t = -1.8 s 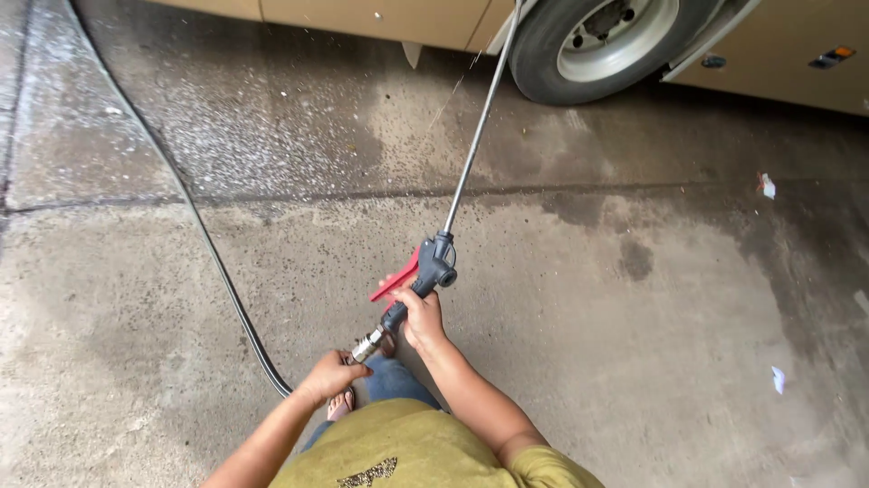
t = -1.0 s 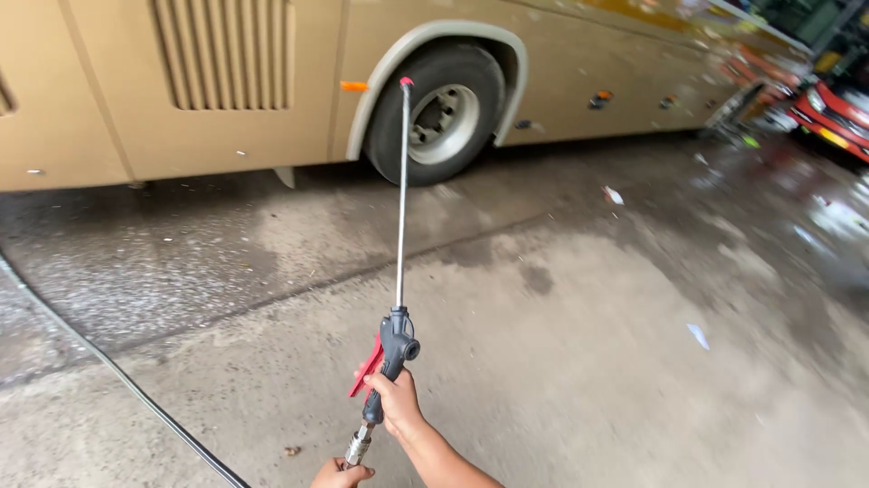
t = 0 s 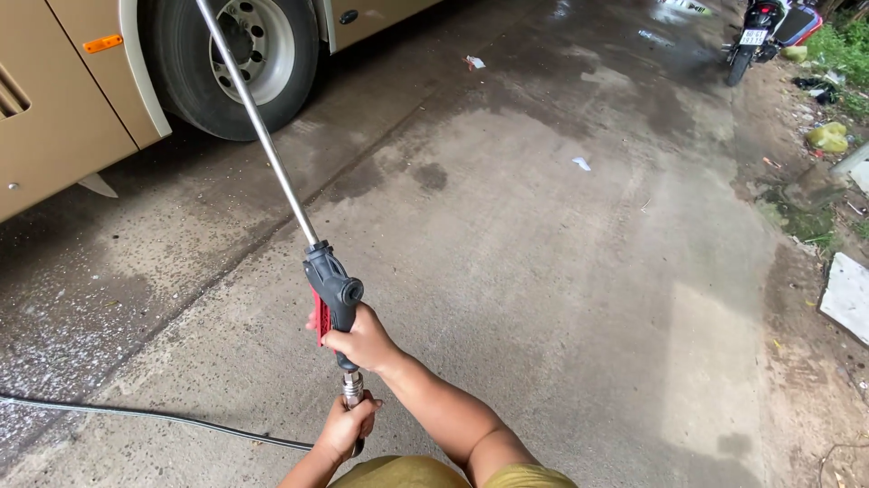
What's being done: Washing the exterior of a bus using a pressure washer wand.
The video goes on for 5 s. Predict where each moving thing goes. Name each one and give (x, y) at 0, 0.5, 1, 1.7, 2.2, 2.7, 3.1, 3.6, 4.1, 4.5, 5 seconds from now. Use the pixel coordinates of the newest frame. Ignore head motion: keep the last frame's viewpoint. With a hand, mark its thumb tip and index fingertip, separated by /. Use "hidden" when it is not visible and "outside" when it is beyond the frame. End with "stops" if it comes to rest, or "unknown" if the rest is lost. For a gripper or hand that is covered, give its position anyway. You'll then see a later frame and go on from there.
pressure washer wand with red trigger: (329, 278) (338, 214) (322, 170) outside outside outside outside (152, 131) outside (191, 258) (163, 283)
black pressure hose: (176, 419) (68, 450) (18, 465) outside outside outside outside outside outside (15, 487) outside
left hand: (377, 403)/(373, 407) (371, 354)/(359, 365) (353, 326)/(342, 336) (269, 238)/(253, 257) (74, 277)/(61, 301) outside (241, 267)/(230, 278) (221, 346)/(206, 340) outside (230, 415)/(221, 417) (263, 414)/(255, 424)
right hand: (327, 336)/(314, 305) (318, 287)/(305, 236) (298, 248)/(282, 199) (67, 104)/(36, 62) outside outside (171, 104)/(132, 40) (156, 215)/(97, 178) outside (179, 313)/(150, 293) (172, 344)/(144, 321)

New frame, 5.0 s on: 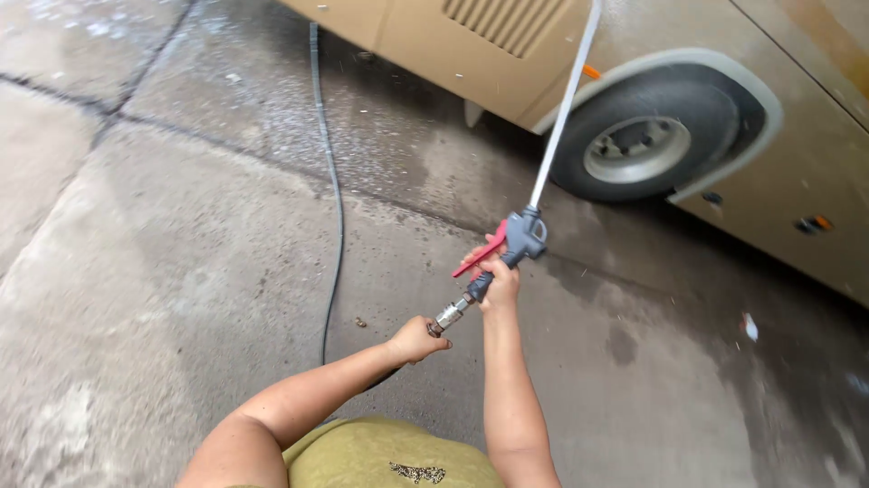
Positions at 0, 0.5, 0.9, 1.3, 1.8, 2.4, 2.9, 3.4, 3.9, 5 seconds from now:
pressure washer wand with red trigger: (524, 235) (283, 142) (352, 174) (415, 186) (443, 242) (452, 235) (572, 222) outside outside outside
black pressure hose: (339, 244) (334, 385) (296, 286) (305, 270) (317, 239) (330, 242) (389, 218) (545, 286) (690, 292) outside
left hand: (449, 346)/(435, 343) (357, 286)/(344, 294) (372, 312)/(356, 318) (400, 335)/(389, 339) (391, 345)/(379, 345) (403, 353)/(392, 355) (506, 342)/(493, 342) (773, 399)/(759, 390) outside outside
right hand: (489, 264)/(491, 236) (285, 194)/(284, 185) (333, 217)/(333, 208) (390, 229)/(389, 205) (422, 264)/(416, 249) (431, 265)/(421, 240) (549, 260)/(548, 225) outside outside outside

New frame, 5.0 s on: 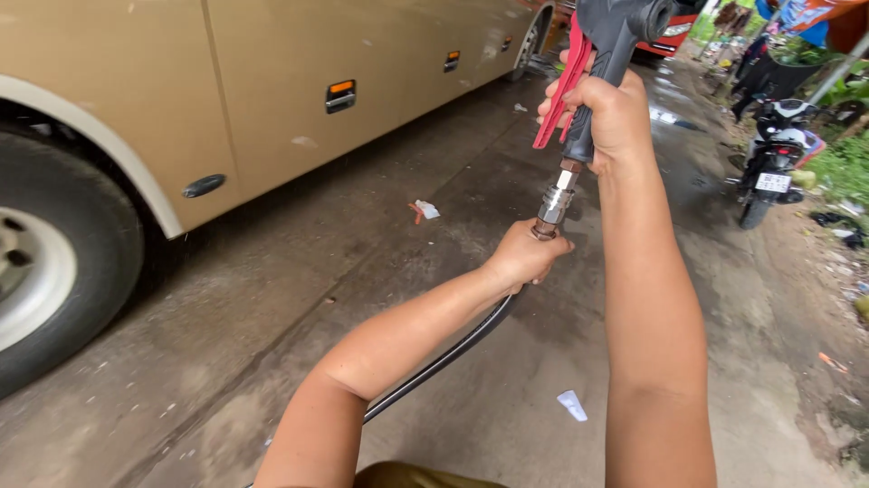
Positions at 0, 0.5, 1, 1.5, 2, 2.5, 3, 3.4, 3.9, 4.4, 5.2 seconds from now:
pressure washer wand with red trigger: (614, 27) outside outside outside outside outside (408, 63) (453, 63) (591, 77) (501, 130) (549, 147)
black pressure hose: (441, 361) (496, 226) (529, 163) (528, 137) (532, 118) (469, 156) (455, 180) (450, 185) (470, 197) (458, 219) (442, 226)
left hand: (569, 247)/(551, 251) (586, 146)/(575, 149) (595, 102)/(589, 103) (591, 82)/(588, 83) (581, 66)/(576, 67) (523, 62)/(515, 65) (456, 142)/(455, 148) (481, 146)/(477, 152) (563, 137)/(555, 138) (526, 192)/(521, 194) (540, 197)/(535, 200)
right hand: (571, 102)/(560, 64) (595, 41)/(588, 21) (607, 21)/(602, 8) (605, 14)/(602, 5) (592, 7)/outside outside (437, 90)/(412, 88) (471, 86)/(449, 78) (581, 91)/(572, 83) (515, 137)/(500, 136) (542, 157)/(533, 156)

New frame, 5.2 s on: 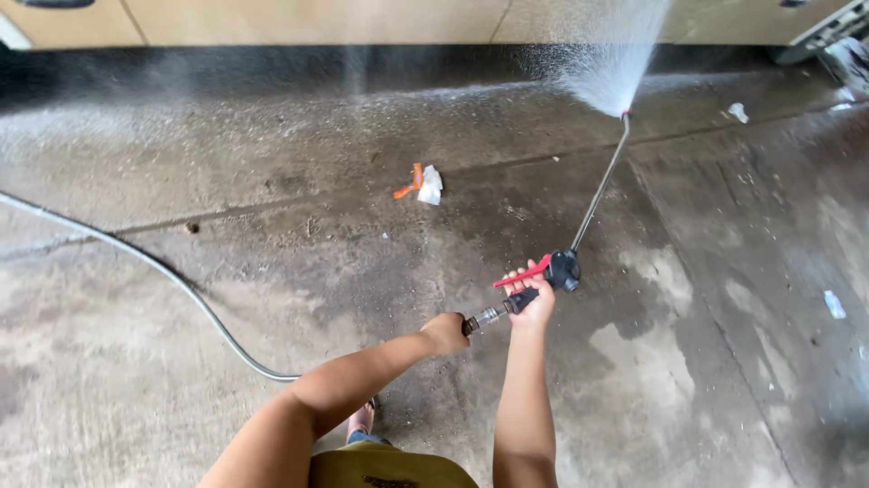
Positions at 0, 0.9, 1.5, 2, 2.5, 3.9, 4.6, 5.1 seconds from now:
pressure washer wand with red trigger: (562, 268) (441, 226) (251, 206) (234, 208) outside outside outside outside
black pressure hose: (190, 291) (159, 296) (84, 313) outside outside outside outside outside
left hand: (461, 341)/(457, 334) (389, 350)/(380, 342) (308, 352)/(300, 351) (126, 370)/(128, 352) outside outside outside outside
right hand: (526, 278)/(523, 259) (411, 260)/(404, 234) (239, 271)/(217, 233) (172, 250)/(173, 205) outside outside outside outside

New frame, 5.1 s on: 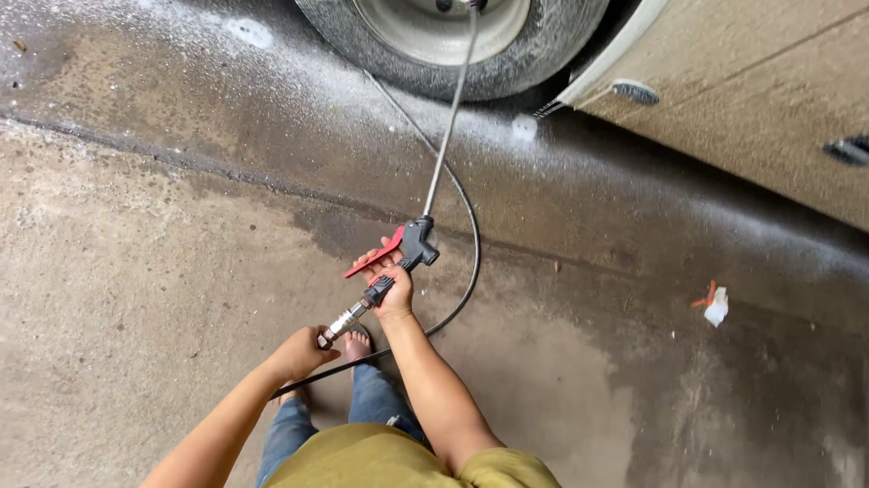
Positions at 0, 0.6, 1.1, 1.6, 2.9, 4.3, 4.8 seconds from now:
pressure washer wand with red trigger: (417, 243) (382, 268) (469, 230) (313, 156) outside hidden hidden
black pressure hose: (477, 251) (454, 268) (423, 194) (410, 193) outside hidden hidden
left hand: (335, 356)/(329, 344) (289, 385)/(286, 372) (357, 322)/(354, 306) (307, 301)/(299, 292) outside unknown
right hand: (385, 269)/(381, 241) (342, 293)/(349, 265) (429, 245)/(441, 227) (290, 193)/(286, 171) outside unknown

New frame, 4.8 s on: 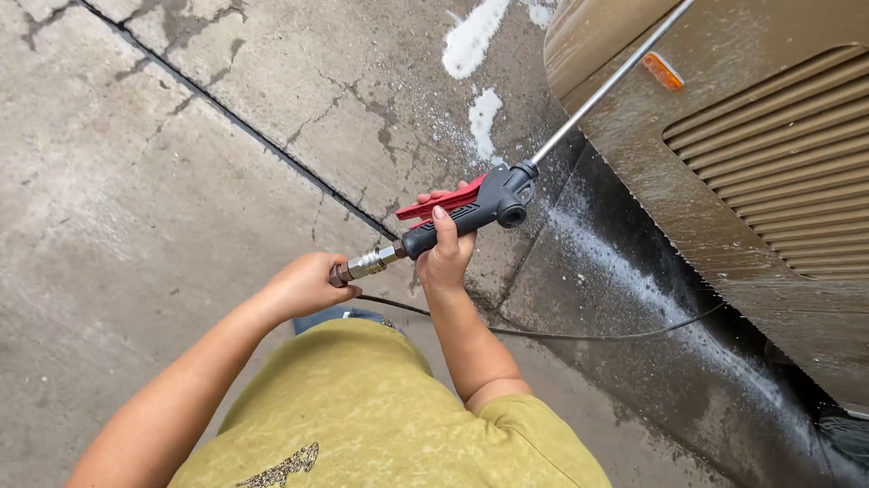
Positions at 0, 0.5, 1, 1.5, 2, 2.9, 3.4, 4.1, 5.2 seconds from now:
pressure washer wand with red trigger: (505, 192) outside outside outside outside outside outside outside outside
black pressure hose: (570, 336) (370, 136) outside outside outside outside outside outside outside
left hand: (355, 289)/(341, 279) (189, 53)/(165, 46) outside outside outside outside outside outside outside
right hand: (437, 204)/(461, 175) outside outside outside outside outside outside outside outside

